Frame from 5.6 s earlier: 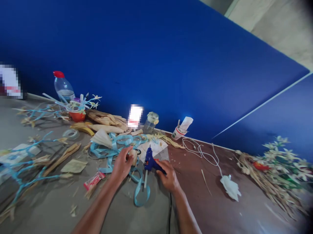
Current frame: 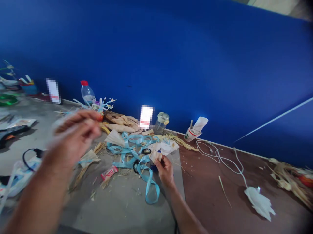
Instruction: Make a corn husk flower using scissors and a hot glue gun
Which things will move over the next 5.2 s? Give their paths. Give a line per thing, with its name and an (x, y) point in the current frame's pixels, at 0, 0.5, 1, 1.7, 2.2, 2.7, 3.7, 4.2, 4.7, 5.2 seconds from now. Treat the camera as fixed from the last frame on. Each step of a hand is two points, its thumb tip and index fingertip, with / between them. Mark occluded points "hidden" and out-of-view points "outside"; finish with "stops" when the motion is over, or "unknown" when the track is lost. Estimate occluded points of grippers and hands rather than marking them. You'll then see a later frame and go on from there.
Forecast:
pale corn husk piece: (156, 156) (156, 156) (159, 154) (159, 153) (159, 155) (160, 155) (167, 156) (164, 156) (163, 155) (165, 152)
right hand: (155, 159)/(155, 160) (155, 159)/(155, 159) (159, 155)/(159, 157) (157, 156)/(157, 158) (157, 157)/(157, 158) (157, 157)/(158, 158) (163, 159)/(167, 159) (160, 160)/(162, 160) (159, 159)/(161, 159) (162, 155)/(163, 158)

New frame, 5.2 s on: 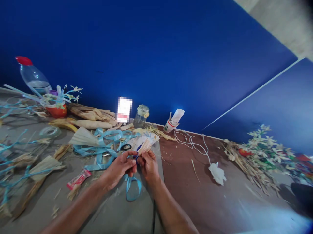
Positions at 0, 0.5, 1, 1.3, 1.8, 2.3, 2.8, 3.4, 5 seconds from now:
pale corn husk piece: (145, 148) (145, 148) (144, 148) (143, 148) (134, 154) (129, 166) (131, 168) stops
left hand: (136, 160)/(138, 155) (136, 159)/(139, 153) (134, 160)/(136, 152) (132, 156)/(135, 151) (130, 154)/(131, 155) (131, 158)/(129, 155) (133, 159)/(130, 161) (132, 159)/(128, 162) (131, 161)/(128, 163)
right hand: (142, 150)/(143, 153) (142, 150)/(142, 152) (140, 151)/(140, 153) (140, 152)/(140, 154) (131, 159)/(130, 155) (132, 158)/(132, 159) (131, 160)/(133, 163) stops

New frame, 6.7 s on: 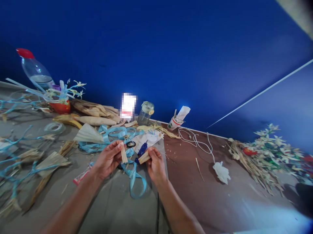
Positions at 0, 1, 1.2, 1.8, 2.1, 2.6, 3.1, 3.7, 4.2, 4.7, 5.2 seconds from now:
pale corn husk piece: (123, 153) (129, 150) (130, 149) (129, 153) (130, 153) (127, 150) (113, 142) (115, 142) stops
black-handled scissors: (129, 146) (129, 146) (129, 146) (129, 146) (129, 146) (129, 146) (129, 146) (129, 146) (129, 146) (129, 146) (118, 160)
long light blue ribbon: (134, 175) (134, 175) (134, 175) (134, 175) (134, 175) (134, 175) (128, 173) (140, 131) (127, 142) (134, 138) (119, 166)
left hand: (125, 145)/(122, 147) (130, 150)/(127, 151) (131, 151)/(128, 152) (129, 149)/(126, 151) (130, 150)/(128, 153) (125, 147)/(125, 149) (114, 138)/(112, 141) (115, 138)/(113, 141) stops
right hand: (148, 149)/(149, 153) (128, 155)/(129, 159) (130, 154)/(132, 158) (129, 153)/(130, 155) (132, 148)/(131, 152) (134, 149)/(134, 151) (130, 181)/(131, 170) (146, 121)/(152, 111) (118, 164)/(122, 150) (138, 130)/(138, 126) (122, 162)/(123, 156)

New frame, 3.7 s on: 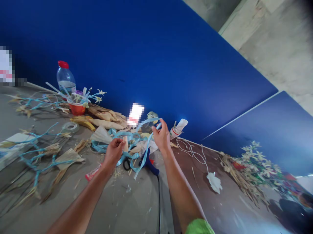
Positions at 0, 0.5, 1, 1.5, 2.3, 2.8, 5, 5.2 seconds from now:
pale corn husk piece: (126, 144) (126, 144) (125, 144) (126, 144) (121, 141) (128, 146) (132, 148) (133, 149)
black-handled scissors: (127, 161) (127, 161) (127, 161) (127, 160) (144, 150) (151, 148) (144, 144) (142, 143)
long light blue ribbon: (149, 135) (137, 144) (142, 141) (130, 161) stops
left hand: (126, 140)/(123, 143) (127, 140)/(124, 143) (127, 141)/(124, 143) (128, 141)/(124, 144) (121, 137)/(118, 139) (129, 142)/(126, 145) (133, 144)/(129, 146) (135, 145)/(132, 148)
right hand: (154, 127)/(159, 119) (126, 164)/(129, 152) (144, 135)/(144, 132) (128, 163)/(129, 158) (148, 155)/(147, 153) (154, 162)/(147, 151) (136, 147)/(139, 140) (135, 146)/(139, 140)

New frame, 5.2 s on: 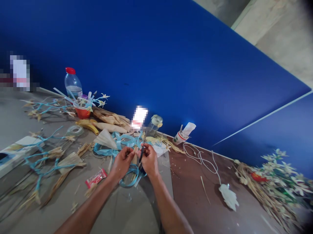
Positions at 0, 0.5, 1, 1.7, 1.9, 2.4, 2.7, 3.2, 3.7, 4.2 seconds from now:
pale corn husk piece: (135, 155) (136, 154) (139, 155) (121, 140) (122, 141) stops
black-handled scissors: (142, 151) (140, 151) (144, 150) (131, 159) (129, 159) stops
left hand: (137, 151)/(134, 153) (137, 152)/(134, 154) (139, 154)/(135, 155) (122, 142)/(120, 143) (123, 142)/(120, 143) (125, 143)/(122, 145) stops
right hand: (137, 151)/(141, 145) (136, 154)/(140, 146) (139, 152)/(143, 146) (127, 167)/(127, 159) (124, 167)/(125, 161) (124, 165)/(125, 161) stops

